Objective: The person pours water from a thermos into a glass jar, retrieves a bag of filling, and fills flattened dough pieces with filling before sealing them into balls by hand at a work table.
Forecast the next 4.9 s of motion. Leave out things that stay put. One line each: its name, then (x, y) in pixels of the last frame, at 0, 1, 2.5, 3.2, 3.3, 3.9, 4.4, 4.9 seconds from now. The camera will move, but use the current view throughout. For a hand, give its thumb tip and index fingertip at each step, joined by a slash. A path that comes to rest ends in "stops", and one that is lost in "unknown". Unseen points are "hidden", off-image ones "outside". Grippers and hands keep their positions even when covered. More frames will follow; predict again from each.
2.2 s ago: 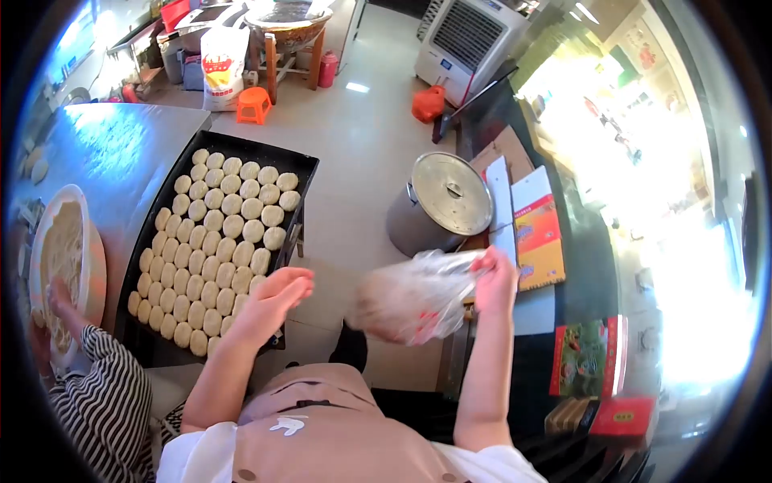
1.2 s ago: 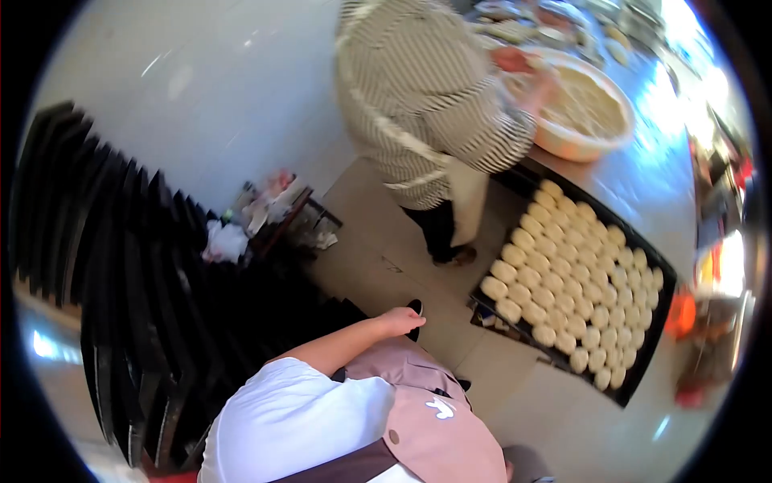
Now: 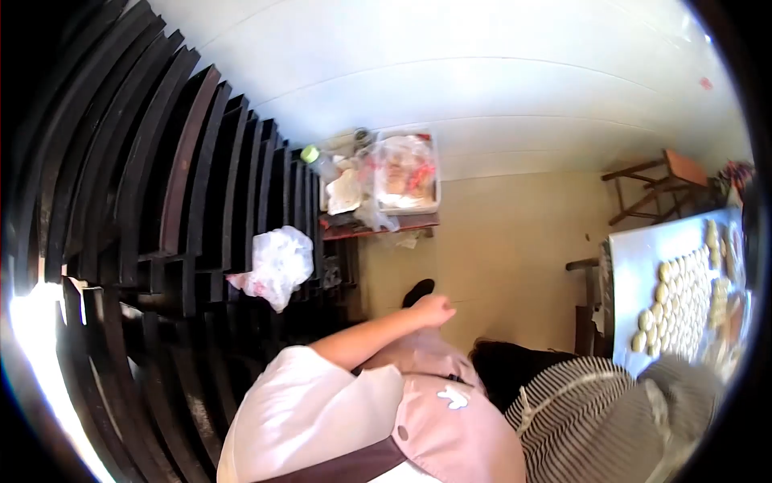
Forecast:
left hand: (455, 313)/(447, 309) (613, 151)/(607, 152) (728, 214)/(729, 214) (733, 231)/(735, 236) (734, 230)/(735, 236) (732, 228)/(734, 233) (732, 228)/(734, 232) (733, 207)/(732, 209)
right hand: (489, 403)/(489, 399) (543, 289)/(538, 292) (726, 220)/(724, 225) (722, 236)/(723, 237) (722, 235)/(723, 236) (722, 231)/(721, 232) (722, 231)/(722, 231) (717, 216)/(719, 217)

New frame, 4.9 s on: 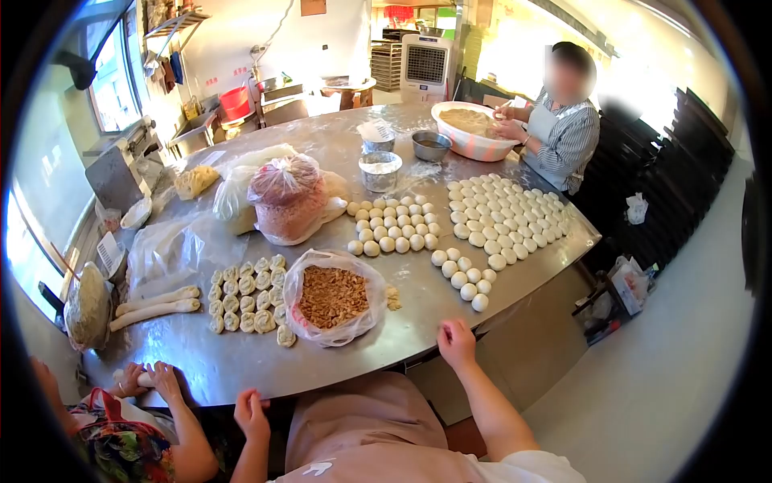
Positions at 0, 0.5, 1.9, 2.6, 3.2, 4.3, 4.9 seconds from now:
small round dough piece: (286, 336) (286, 336) (286, 336) (283, 342) (305, 317) (316, 304) (318, 298)
left hand: (254, 395)/(256, 392) (290, 458)/(293, 462) (262, 398)/(269, 405) (286, 335)/(276, 334) (301, 304)/(311, 302) (307, 292)/(313, 288) (315, 289)/(321, 284)
right hand: (442, 330)/(444, 325) (470, 436)/(460, 421) (444, 381)/(449, 372) (354, 311)/(357, 291) (348, 300)/(349, 287) (324, 289)/(325, 280) (315, 292)/(313, 280)

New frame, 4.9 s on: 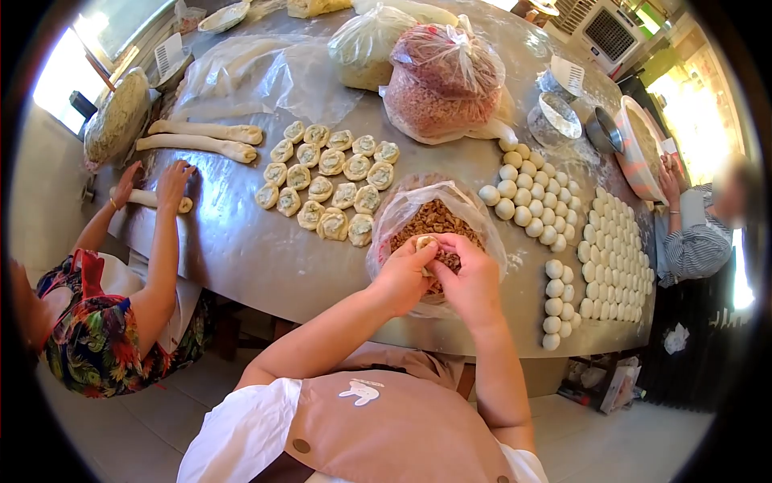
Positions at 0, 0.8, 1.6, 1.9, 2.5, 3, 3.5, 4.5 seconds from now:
small round dough piece: (426, 252) (441, 266) (440, 263) (462, 258) (442, 273) (451, 264) (437, 248) (429, 284)
left hand: (432, 243)/(441, 238) (442, 252)/(455, 247) (455, 263)/(469, 247) (451, 257)/(465, 239) (403, 244)/(427, 205) (457, 247)/(466, 227) (419, 220)/(433, 192) (438, 243)/(455, 262)
right hand: (435, 258)/(441, 239) (423, 286)/(451, 242) (452, 260)/(448, 249) (503, 244)/(482, 220) (461, 248)/(442, 254) (487, 245)/(477, 207) (451, 250)/(439, 244) (435, 264)/(412, 271)

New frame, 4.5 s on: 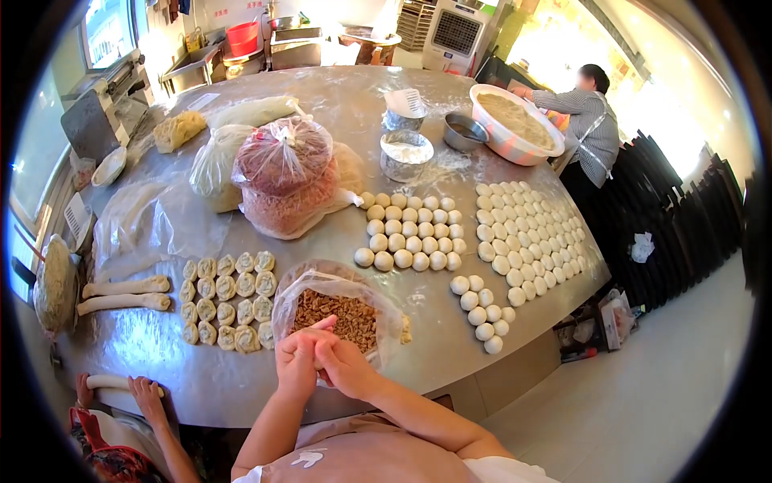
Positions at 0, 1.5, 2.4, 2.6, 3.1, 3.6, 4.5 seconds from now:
small round dough piece: (321, 361) (339, 352) (500, 297) stops
small round dough piece: (191, 333) (191, 333) (191, 333) (191, 333) (191, 333) (191, 333) (258, 361)
left hand: (296, 332)/(326, 338) (315, 334)/(345, 328) (297, 356)/(315, 350) (294, 359)/(311, 353) (257, 364)/(267, 356) (204, 347)/(179, 353) (252, 351)/(259, 341)
right hand: (313, 346)/(307, 355) (353, 334)/(333, 344) (499, 287)/(500, 293) (503, 290)/(506, 298) (524, 282)/(520, 287) (332, 346)/(331, 323) (345, 351)/(349, 316)

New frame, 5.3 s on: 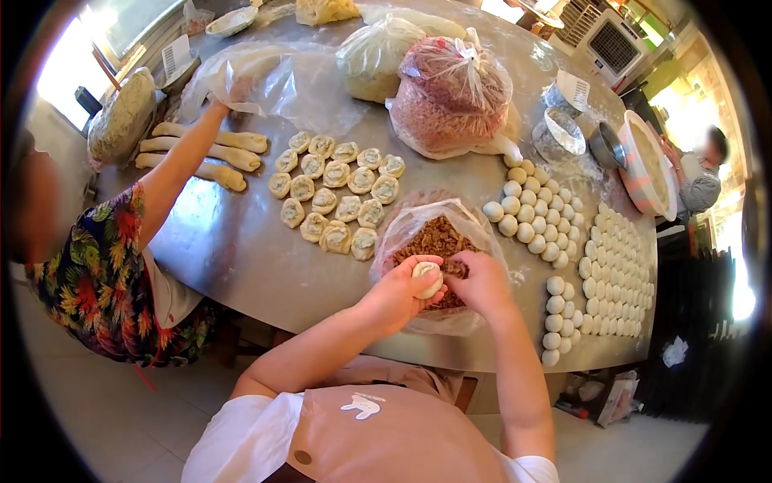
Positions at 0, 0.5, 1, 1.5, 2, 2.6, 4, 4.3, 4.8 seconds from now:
small round dough piece: (426, 279) (437, 268) (433, 259) (444, 270) (453, 263) (457, 255) (459, 270) (460, 272) (460, 264)
left hand: (432, 270)/(439, 263) (428, 249)/(446, 247) (430, 239)/(442, 237) (442, 261)/(457, 252) (457, 263)/(468, 250) (447, 247)/(469, 240) (450, 259)/(468, 249) (467, 254)/(478, 254) (430, 234)/(454, 208)
right hand: (447, 278)/(453, 263) (447, 274)/(450, 252) (453, 264)/(469, 236) (424, 283)/(448, 245) (466, 257)/(457, 248) (488, 260)/(476, 231) (478, 246)/(483, 220) (507, 257)/(495, 217) (477, 263)/(453, 254)

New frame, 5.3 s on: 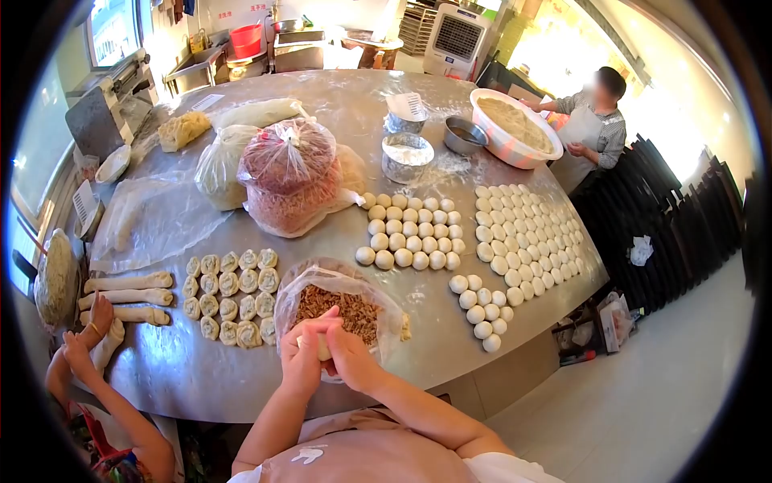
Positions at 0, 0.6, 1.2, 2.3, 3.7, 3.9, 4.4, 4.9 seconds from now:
small round dough piece: (321, 347) (321, 340) (316, 336) (497, 266) hidden hidden hidden hidden
small round dough piece: (210, 328) (210, 328) (210, 328) (210, 328) (209, 334) (206, 353) (223, 357) (221, 363)
left hand: (299, 324)/(330, 320) (290, 309)/(327, 305) (313, 317)/(340, 326) (282, 349)/(303, 343) (215, 330)/(208, 327) (199, 347)/(203, 339) (225, 357)/(225, 343) (212, 356)/(222, 344)
right hand: (326, 331)/(313, 339) (343, 320)/(321, 335) (330, 324)/(317, 335) (493, 262)/(495, 270) (333, 332)/(339, 308) (330, 336)/(332, 310) (320, 333)/(318, 312) (317, 337)/(318, 316)

